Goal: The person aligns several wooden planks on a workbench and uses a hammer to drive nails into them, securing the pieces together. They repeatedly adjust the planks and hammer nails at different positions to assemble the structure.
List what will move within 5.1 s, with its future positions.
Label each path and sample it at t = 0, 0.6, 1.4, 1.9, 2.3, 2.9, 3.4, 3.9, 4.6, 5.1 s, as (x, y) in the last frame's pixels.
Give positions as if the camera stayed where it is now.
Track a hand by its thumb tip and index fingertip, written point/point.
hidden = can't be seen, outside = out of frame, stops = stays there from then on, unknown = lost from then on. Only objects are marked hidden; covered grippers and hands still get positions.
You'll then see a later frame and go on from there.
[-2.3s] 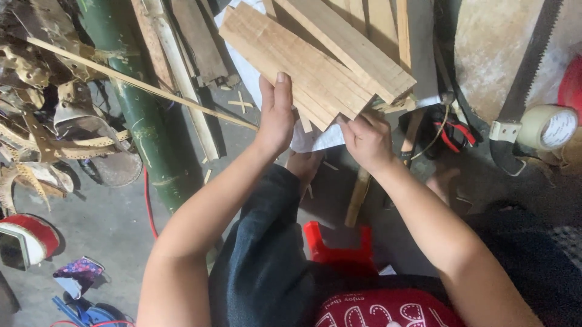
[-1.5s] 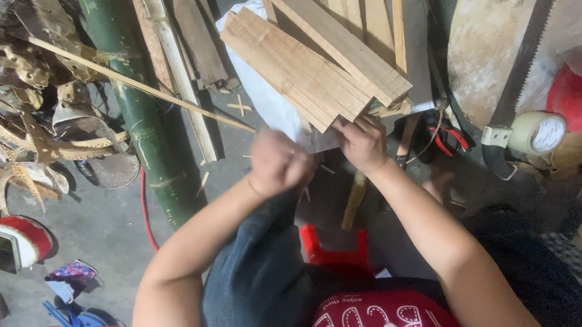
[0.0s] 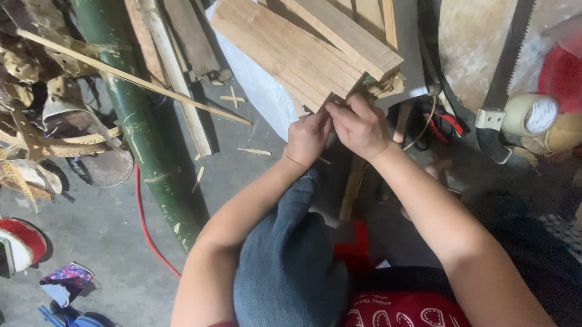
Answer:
claw hammer: (401, 125) (400, 132) (406, 132) (421, 162) (404, 162) (381, 160) (389, 164) (386, 160) (391, 161) (379, 160)
right hand: (338, 107)/(329, 107) (391, 151)/(402, 150) (398, 152)/(408, 148) (411, 176)/(411, 179) (400, 181)/(399, 184) (382, 174)/(391, 166) (386, 175)/(394, 176) (384, 175)/(393, 174) (386, 177)/(396, 175) (380, 175)/(390, 173)

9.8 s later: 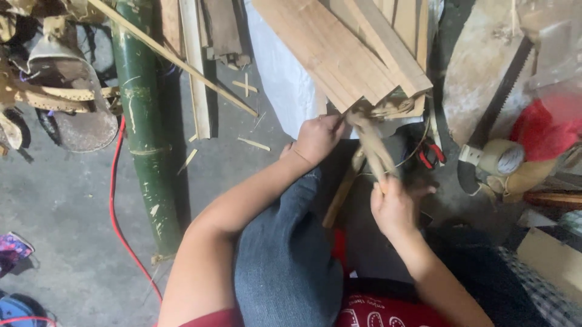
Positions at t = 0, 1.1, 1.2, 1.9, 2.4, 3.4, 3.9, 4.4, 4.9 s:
claw hammer: (379, 171) (391, 178) (381, 172) (380, 166) (386, 173) (387, 170) (388, 171) (389, 176) (386, 171)

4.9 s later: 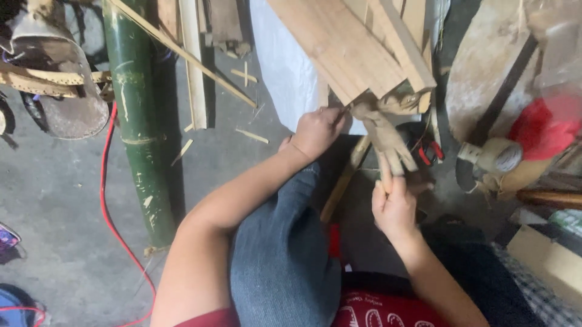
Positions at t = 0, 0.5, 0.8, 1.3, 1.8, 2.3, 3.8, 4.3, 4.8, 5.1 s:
wooden plank assembly: (358, 38) (358, 38) (358, 38) (364, 41) (353, 38) (350, 41) (365, 42) (364, 42) (358, 38) (371, 34)
claw hammer: (387, 169) (440, 173) (446, 124) (448, 104) (498, 100) stops
left hand: (342, 118)/(339, 116) (296, 119)/(298, 109) (315, 118)/(292, 56) (358, 20)/(312, 21) (355, 11)/(319, 25) (358, 37)/(323, 19) (382, 50)/(370, 24) (380, 49)/(363, 22) (399, 74)/(410, 39) (409, 118)/(428, 96)
right hand: (376, 179)/(385, 173) (416, 181)/(427, 175) (429, 136)/(441, 131) (429, 120)/(450, 112) (455, 46)/(434, 74) (429, 59)/(441, 56) (423, 67)/(432, 32) (431, 64)/(435, 27) (451, 54)/(436, 34) (431, 69)/(436, 37)

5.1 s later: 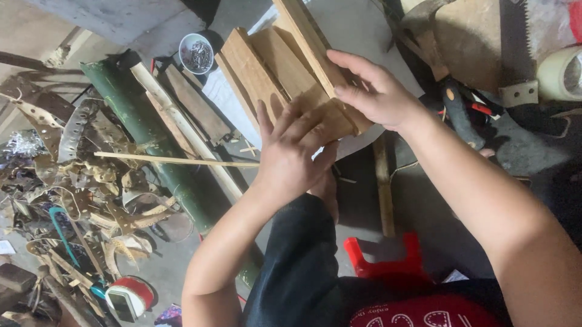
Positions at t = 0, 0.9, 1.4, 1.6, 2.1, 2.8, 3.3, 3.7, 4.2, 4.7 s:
wooden plank assembly: (293, 77) (285, 89) (284, 92) (288, 94) (288, 95) (291, 89) (289, 86) stops
thin bamboo strip: (177, 160) (177, 160) (177, 160) (177, 160) (177, 160) (177, 160) (177, 160) (177, 160) (177, 160) (165, 164)
left hand: (335, 144)/(334, 121) (300, 160)/(278, 117) (249, 88)/(239, 83) (251, 86)/(241, 81) (258, 92)/(252, 74) (243, 108)/(236, 100) (255, 118)/(275, 114) (265, 116)/(268, 108) (263, 115)/(266, 106) (193, 157)/(193, 156)
right hand: (337, 87)/(331, 54) (339, 92)/(326, 66) (285, 81)/(303, 83) (271, 70)/(294, 52) (266, 63)/(298, 56) (274, 42)/(281, 25) (293, 46)/(321, 22) (298, 63)/(331, 23) (308, 63)/(332, 28) (336, 40)/(352, 21)

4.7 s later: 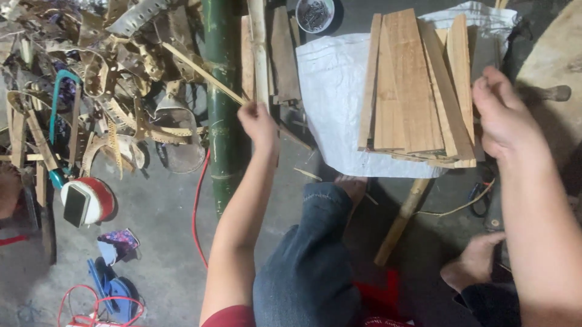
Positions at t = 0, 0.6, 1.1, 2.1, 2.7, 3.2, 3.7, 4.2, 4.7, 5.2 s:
thin bamboo strip: (232, 94) (216, 96) (237, 103) (501, 226) (538, 101) (504, 154) (504, 154) (504, 154) hidden hidden
split bamboo slat: (260, 59) (260, 59) (260, 59) (256, 61) (248, 99) (141, 262) outside (332, 232) (481, 149) (487, 135)
left hand: (262, 103)/(257, 102) (241, 109)/(243, 96) (275, 138)/(282, 122) (263, 111)/(265, 108) (235, 162)/(235, 138) (123, 275)/(129, 285) outside/(151, 302) (335, 254)/(339, 239) (356, 80)/(339, 89) (397, 74)/(362, 88)
right hand: (480, 78)/(489, 70) (581, 188)/(577, 170) (386, 230)/(377, 218) (475, 230)/(472, 234) (483, 193)/(486, 182) (514, 187)/(514, 180) (499, 141)/(492, 136) (367, 273)/(399, 220) (471, 150)/(490, 139) (489, 86)/(488, 96)

